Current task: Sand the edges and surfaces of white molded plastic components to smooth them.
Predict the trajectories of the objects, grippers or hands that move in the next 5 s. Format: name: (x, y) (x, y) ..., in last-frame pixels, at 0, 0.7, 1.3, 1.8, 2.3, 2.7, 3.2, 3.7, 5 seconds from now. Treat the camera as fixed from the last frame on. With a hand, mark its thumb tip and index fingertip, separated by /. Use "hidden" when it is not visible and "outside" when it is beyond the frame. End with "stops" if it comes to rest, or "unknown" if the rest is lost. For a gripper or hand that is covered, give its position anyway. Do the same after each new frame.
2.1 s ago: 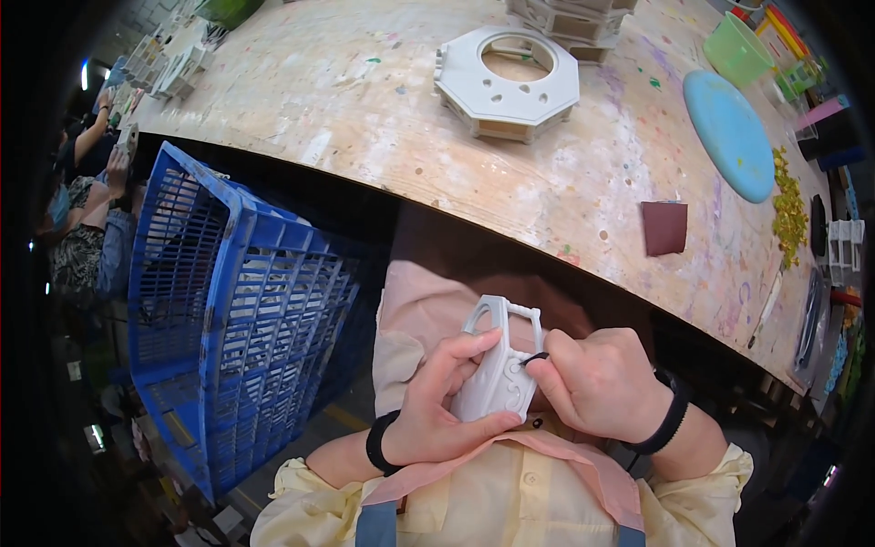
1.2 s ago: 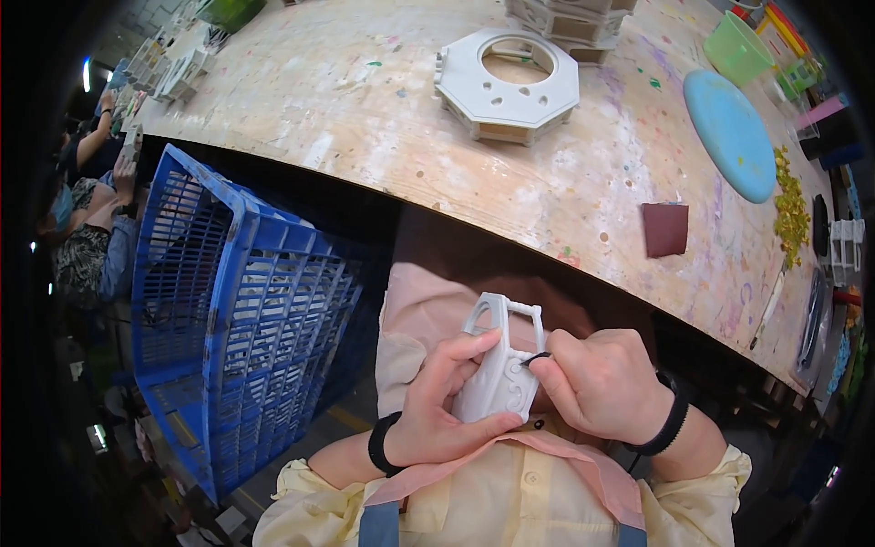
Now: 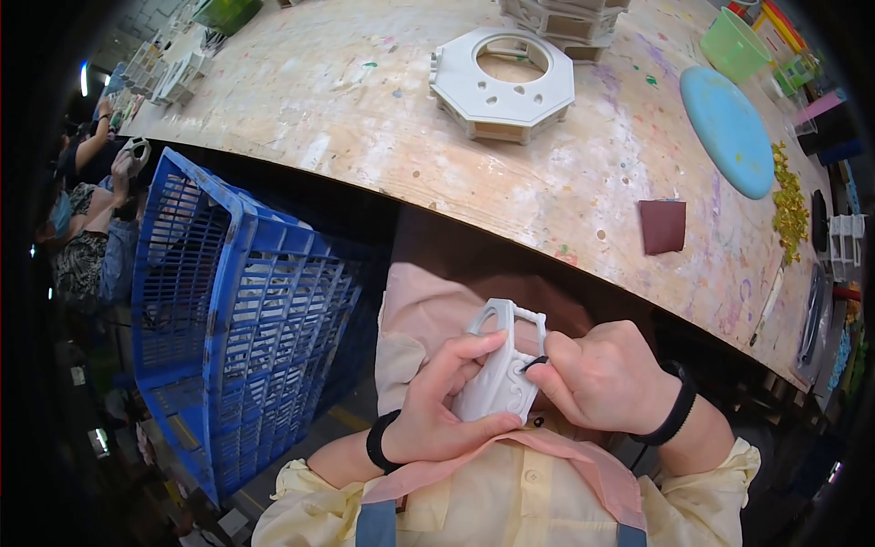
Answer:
white octagonal plastic frame: (500, 364) (499, 358) (498, 354) (500, 360) (499, 361) (497, 358) (502, 359) (500, 357) (464, 354)
white utility knife: (539, 361) (540, 353) (537, 349) (540, 356) (537, 358) (539, 351) (542, 355) (540, 351) (699, 270)
left hand: (515, 425)/(501, 338) (515, 419)/(496, 329) (515, 418)/(497, 329) (515, 423)/(500, 335) (515, 421)/(499, 336) (515, 420)/(497, 332) (515, 420)/(500, 335) (514, 420)/(496, 331) (448, 363)/(456, 301)
right hand: (533, 375)/(554, 360) (532, 366)/(556, 354) (531, 362)/(556, 358) (528, 370)/(560, 361) (531, 366)/(564, 366) (530, 364)/(561, 365) (531, 370)/(560, 362) (535, 363)/(566, 366) (693, 276)/(688, 259)

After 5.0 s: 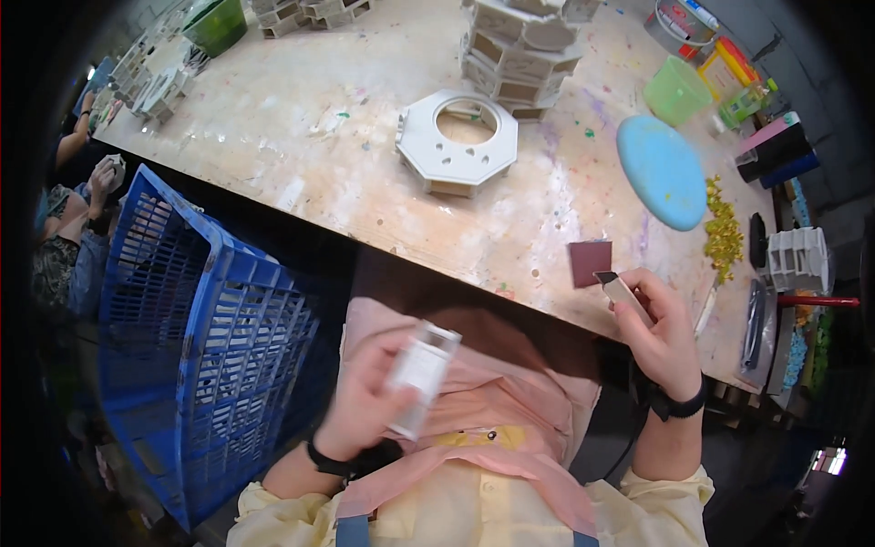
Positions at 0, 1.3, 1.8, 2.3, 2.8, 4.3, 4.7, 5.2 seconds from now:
white octagonal plastic frame: (421, 376) (434, 389) (432, 410) (420, 401) (428, 386) (402, 356) (416, 353) (418, 347)
white utility knife: (623, 297) (578, 204) stops
dark red sandpaper piece: (589, 263) (498, 398) (476, 437) (461, 417) (479, 392) (472, 362) (463, 364) (449, 387)
left hand: (408, 384)/(412, 331) (453, 432)/(428, 358) (457, 459)/(432, 386) (443, 450)/(421, 379) (447, 431)/(421, 362) (422, 407)/(384, 330) (436, 413)/(395, 328) (420, 409)/(397, 339)
right hand: (618, 302)/(614, 288) (496, 395)/(495, 374) (473, 419)/(474, 403) (451, 416)/(450, 404) (472, 389)/(474, 373) (469, 361)/(461, 348) (449, 375)/(443, 361) (436, 420)/(435, 401)

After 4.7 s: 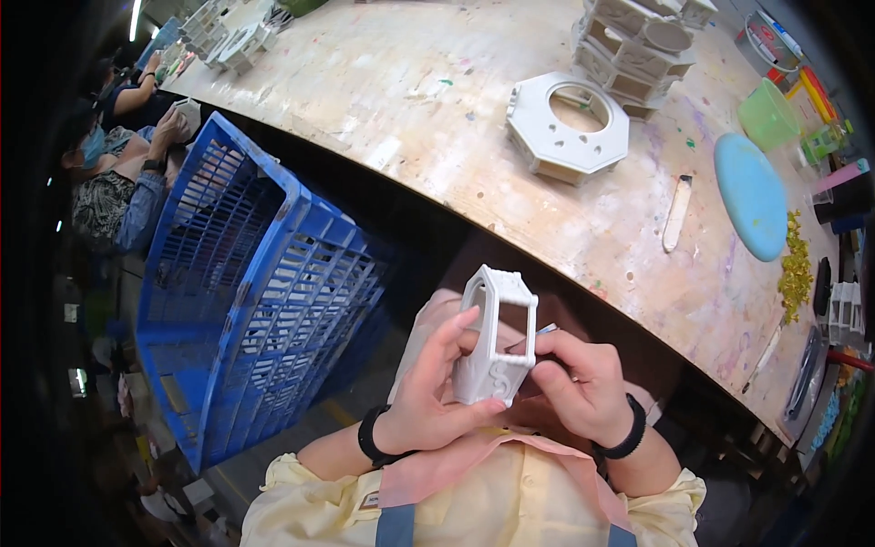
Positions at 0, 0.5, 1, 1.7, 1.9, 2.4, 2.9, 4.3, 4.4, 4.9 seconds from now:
white octagonal plastic frame: (496, 338) (500, 332) (498, 334) (448, 312) (447, 312) (448, 315) (485, 338) (496, 356) (494, 354) (496, 342)
dark red sandpaper piece: (544, 358) (524, 380) (522, 383) (539, 381) (542, 381) (542, 382) (560, 358) (537, 368) (539, 366) (562, 359)
left hand: (503, 404)/(480, 308) (489, 398)/(479, 320) (490, 379)/(489, 338) (494, 388)/(480, 354) (480, 378)/(481, 354) (484, 381)/(484, 352) (480, 364)/(486, 336) (486, 353)/(502, 330) (483, 353)/(499, 328) (502, 406)/(507, 365)
right hand: (527, 367)/(524, 352) (502, 411)/(506, 392) (497, 418)/(508, 392) (527, 382)/(528, 352) (529, 379)/(528, 350) (529, 382)/(530, 355) (545, 350)/(554, 321) (527, 362)/(532, 342) (525, 361)/(524, 341) (555, 347)/(546, 342)

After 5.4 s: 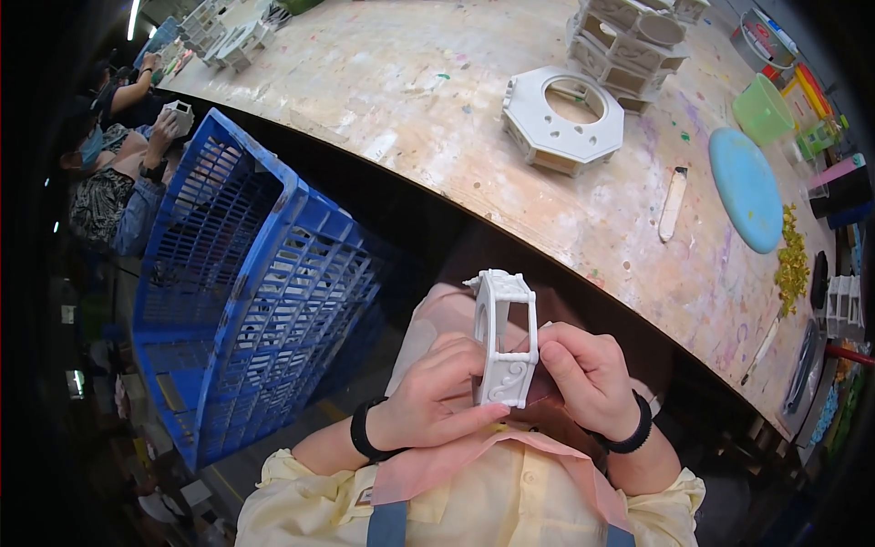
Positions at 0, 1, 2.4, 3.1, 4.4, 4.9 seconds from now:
white octagonal plastic frame: (505, 339) (492, 350) (497, 365) (492, 346) (501, 337) (510, 325)
dark red sandpaper piece: (547, 364) (513, 387) (547, 369) (549, 377) (524, 398) (525, 406)
left hand: (502, 409)/(501, 375) (509, 422)/(497, 375) (502, 416)/(498, 375) (500, 421)/(493, 385) (449, 368)/(442, 381) (502, 380)/(488, 304)
right hand: (538, 350)/(528, 353) (512, 388)/(507, 364) (526, 366)/(529, 347) (527, 382)/(526, 371) (492, 423)/(505, 400) (491, 418)/(500, 391)

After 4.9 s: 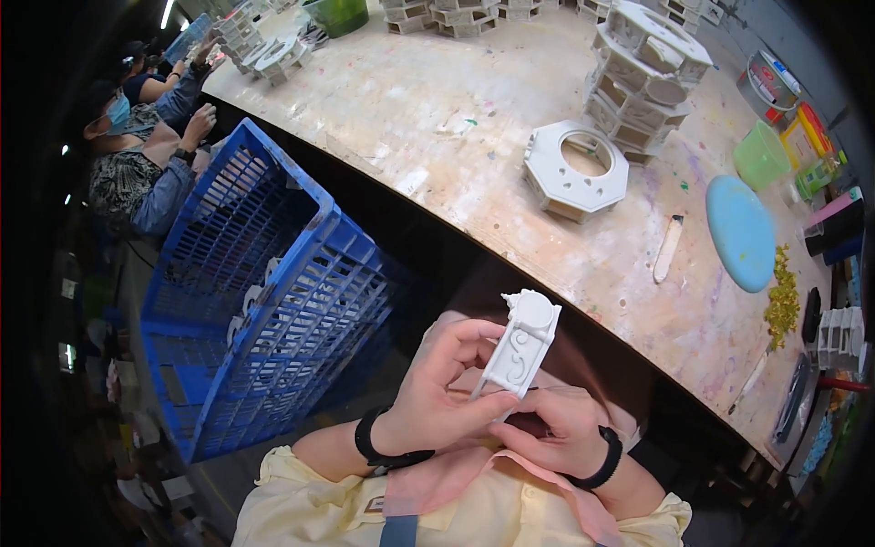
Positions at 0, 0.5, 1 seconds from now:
white octagonal plastic frame: (518, 349) (571, 308) (605, 285)
dark red sandpaper piece: (526, 421) (639, 363) (677, 293)
left hand: (509, 395)/(501, 329) (570, 356)/(570, 292) (609, 349)/(612, 277)
right hand: (495, 430)/(505, 407) (624, 371)/(637, 339) (665, 290)/(680, 264)

